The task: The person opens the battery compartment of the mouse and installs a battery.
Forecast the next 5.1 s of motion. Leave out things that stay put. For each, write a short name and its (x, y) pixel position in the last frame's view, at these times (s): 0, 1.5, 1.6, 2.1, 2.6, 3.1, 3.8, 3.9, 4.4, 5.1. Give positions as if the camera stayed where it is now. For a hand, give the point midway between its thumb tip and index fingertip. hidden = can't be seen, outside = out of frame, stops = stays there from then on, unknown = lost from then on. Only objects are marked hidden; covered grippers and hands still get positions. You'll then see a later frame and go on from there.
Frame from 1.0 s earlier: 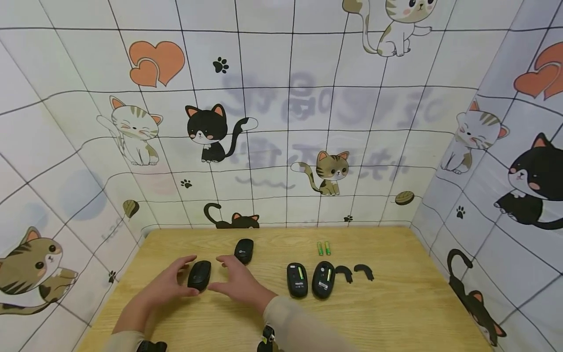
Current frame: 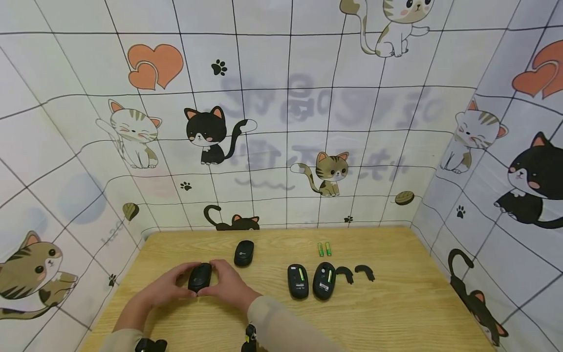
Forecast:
black wireless mouse: (200, 277) (201, 277) (202, 277) (208, 278) (222, 278) (240, 277) (265, 274) (268, 274) (282, 274) (288, 274)
left hand: (202, 278) (204, 278) (205, 278) (210, 278) (225, 279) (242, 278) (268, 275) (271, 274) (284, 275) (289, 276)
right hand: (207, 277) (206, 278) (207, 278) (212, 278) (227, 278) (245, 276) (270, 273) (274, 272) (286, 273) (293, 274)

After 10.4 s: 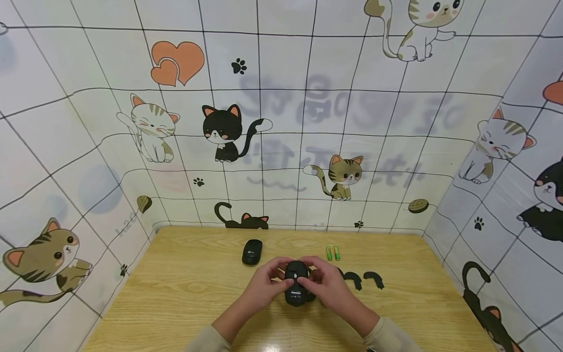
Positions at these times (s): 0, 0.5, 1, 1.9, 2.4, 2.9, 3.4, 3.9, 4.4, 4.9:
black battery cover: (296, 266) (297, 265) (300, 264) (317, 258) (336, 260) (362, 259) (379, 263) (389, 267) (392, 270) (391, 273)
right hand: (300, 271) (301, 270) (304, 266) (321, 259) (342, 261) (367, 260) (385, 263) (396, 267) (401, 271) (398, 272)

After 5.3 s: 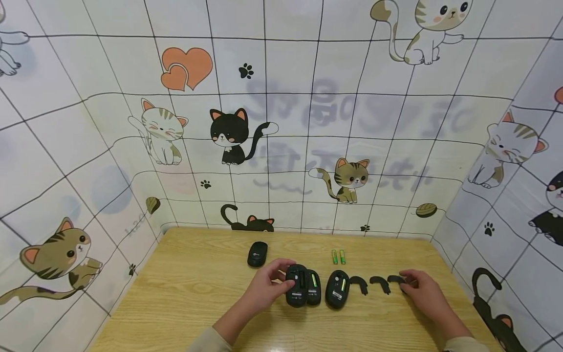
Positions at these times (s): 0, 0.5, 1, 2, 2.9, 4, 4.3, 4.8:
right hand: (404, 279) (403, 279) (403, 273) (363, 253) (345, 253) (346, 259) stops

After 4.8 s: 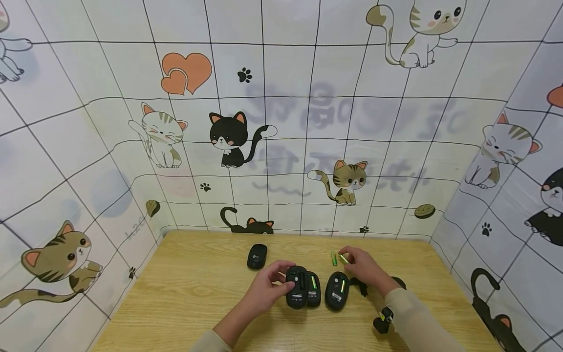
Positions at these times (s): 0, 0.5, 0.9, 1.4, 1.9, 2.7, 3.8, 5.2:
green battery: (343, 259) (345, 257) (344, 254) (336, 251) (327, 253) (318, 260) (305, 269) (303, 272)
right hand: (345, 261) (347, 259) (347, 255) (338, 252) (328, 253) (318, 260) (306, 269) (305, 274)

